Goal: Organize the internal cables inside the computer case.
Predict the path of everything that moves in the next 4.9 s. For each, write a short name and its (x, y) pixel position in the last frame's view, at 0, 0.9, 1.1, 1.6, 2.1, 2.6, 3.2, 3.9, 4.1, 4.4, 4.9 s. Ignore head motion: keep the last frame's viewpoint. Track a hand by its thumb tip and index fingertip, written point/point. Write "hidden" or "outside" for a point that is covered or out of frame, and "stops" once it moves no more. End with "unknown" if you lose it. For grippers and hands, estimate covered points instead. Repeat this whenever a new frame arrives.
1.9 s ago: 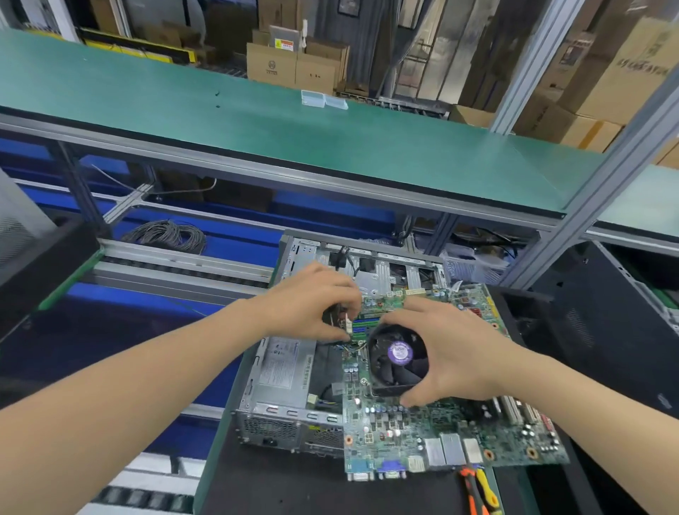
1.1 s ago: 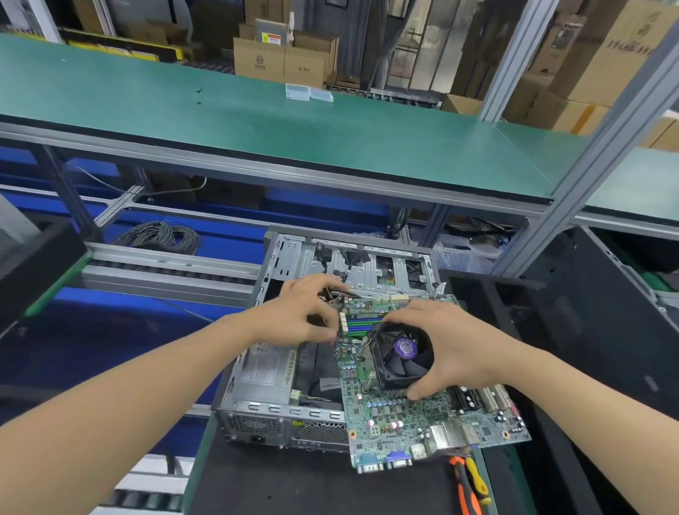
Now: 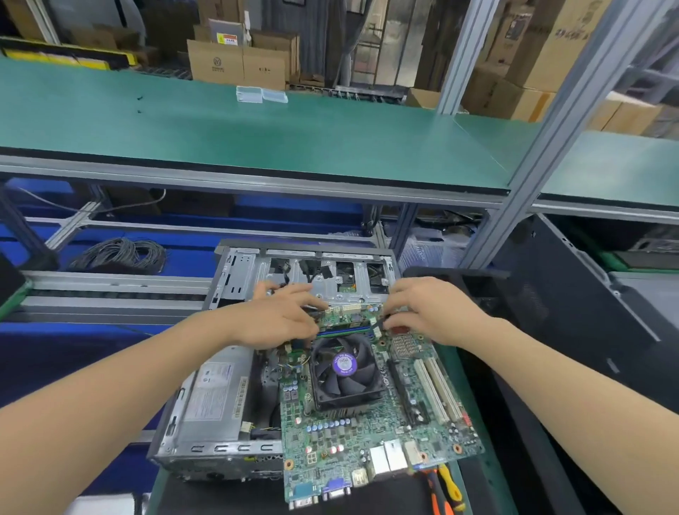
green motherboard with cooling fan: (371, 398) (371, 396) (371, 396) (369, 397) (396, 414) (394, 425) (469, 394) (361, 350) (328, 357) (322, 359) (320, 361)
bundle of black internal cables: (313, 309) (286, 299) (282, 295) (275, 302) (287, 305) (282, 294) (306, 334) hidden hidden hidden hidden
left hand: (317, 327)/(300, 354) (280, 336)/(257, 337) (261, 289)/(265, 287) (254, 309)/(278, 292) (283, 326)/(296, 311) (272, 312)/(286, 295) (283, 361)/(288, 351) (232, 304)/(242, 297) (226, 311)/(218, 280) (234, 315)/(233, 290) (231, 324)/(244, 313)
right hand: (381, 321)/(381, 316) (327, 272)/(328, 278) (305, 247)/(305, 247) (342, 432)/(308, 340) (363, 429)/(321, 337) (357, 437)/(304, 346) (431, 406)/(378, 315) (328, 366)/(297, 276) (295, 371)/(273, 281) (286, 381)/(264, 290) (278, 382)/(265, 289)

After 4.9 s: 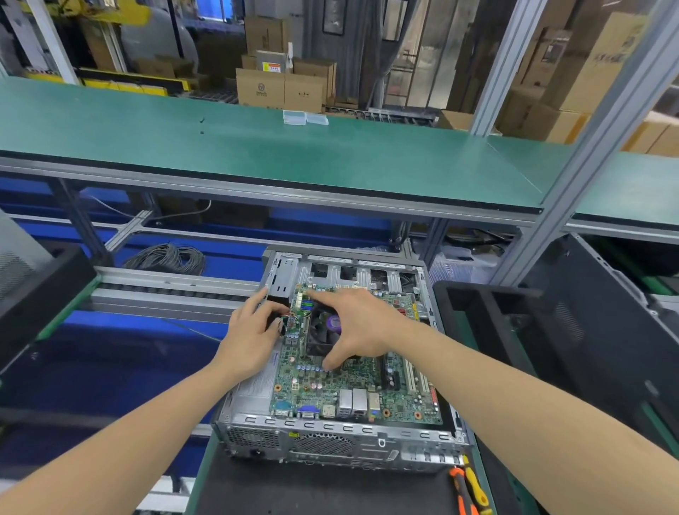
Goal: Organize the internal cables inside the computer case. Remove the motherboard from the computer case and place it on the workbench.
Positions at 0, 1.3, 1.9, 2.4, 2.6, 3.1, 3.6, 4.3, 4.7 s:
green motherboard with cooling fan: (355, 358) (354, 327) (354, 327) (359, 286) (357, 288) (369, 309) (358, 441) (350, 464) (349, 464)
open metal computer case: (342, 361) (348, 334) (347, 301) stops
left hand: (278, 318)/(289, 309) (270, 295)/(264, 305) (279, 264)/(276, 269) (336, 285)/(344, 246) (338, 283)/(340, 247) (344, 286)/(343, 244) (326, 449)/(321, 388) (328, 483)/(320, 442) (322, 497)/(318, 429)
right hand: (320, 369)/(310, 288) (426, 305)/(431, 299) (419, 275)/(421, 271) (333, 292)/(336, 239) (336, 294)/(337, 243) (340, 304)/(336, 247) (325, 468)/(321, 385) (323, 489)/(325, 407) (321, 494)/(325, 412)

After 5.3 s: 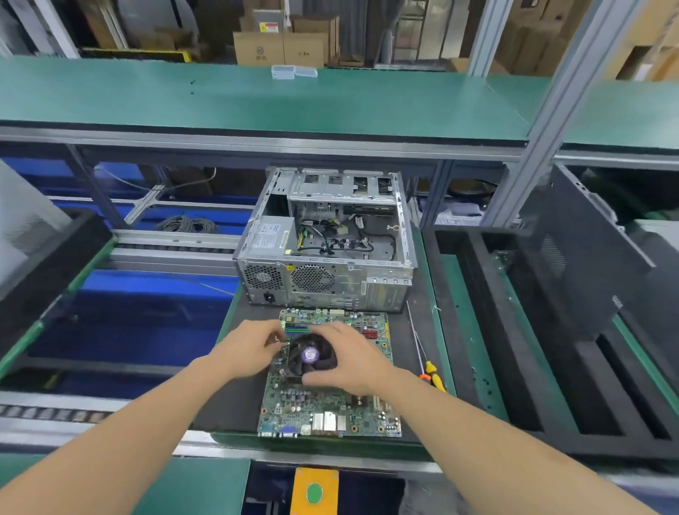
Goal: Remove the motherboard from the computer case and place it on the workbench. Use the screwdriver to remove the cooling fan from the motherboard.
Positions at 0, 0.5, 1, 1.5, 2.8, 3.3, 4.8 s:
yellow-handled screwdriver: (434, 375) (432, 377) (430, 343) (356, 318) (348, 319) hidden (349, 318)
left hand: (278, 343)/(282, 342) (405, 371)/(416, 369) (369, 355)/(387, 346) (305, 338)/(335, 337) (348, 330)/(350, 335) stops
right hand: (303, 377)/(310, 326) (446, 384)/(454, 386) (442, 347)/(458, 357) (356, 303)/(370, 310) (345, 303)/(355, 314) (338, 313)/(361, 309) (333, 306)/(356, 315)

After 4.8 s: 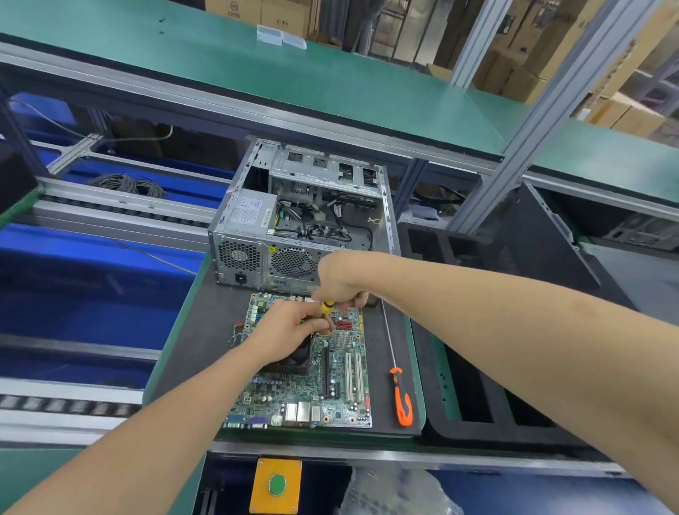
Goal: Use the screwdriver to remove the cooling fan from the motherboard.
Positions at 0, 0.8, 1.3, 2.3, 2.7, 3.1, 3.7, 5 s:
right hand: (320, 295)/(343, 305) (320, 307)/(336, 317) (320, 322)/(323, 311) (320, 303)/(343, 318) (322, 302)/(329, 295) (303, 305)/(340, 296) (314, 305)/(314, 308) (323, 313)/(342, 314)

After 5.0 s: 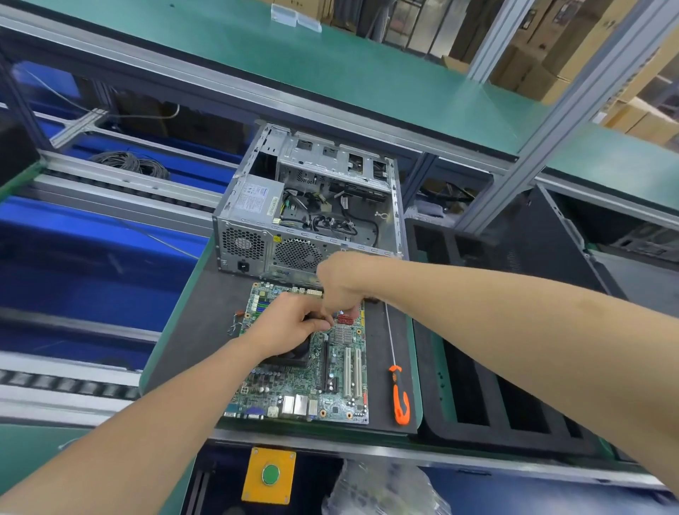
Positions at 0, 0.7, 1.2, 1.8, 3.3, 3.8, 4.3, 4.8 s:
left hand: (326, 324)/(328, 326) (326, 327)/(326, 329) (316, 330)/(319, 321) (304, 321)/(314, 317) (254, 358)/(255, 349) (254, 358)/(255, 346) (258, 350)/(254, 343) (271, 341)/(276, 317)
right hand: (326, 307)/(345, 310) (325, 303)/(343, 315) (342, 283)/(339, 278) (328, 304)/(350, 290) (257, 309)/(266, 305) (253, 304)/(265, 303) (239, 316)/(255, 310) (246, 301)/(255, 311)

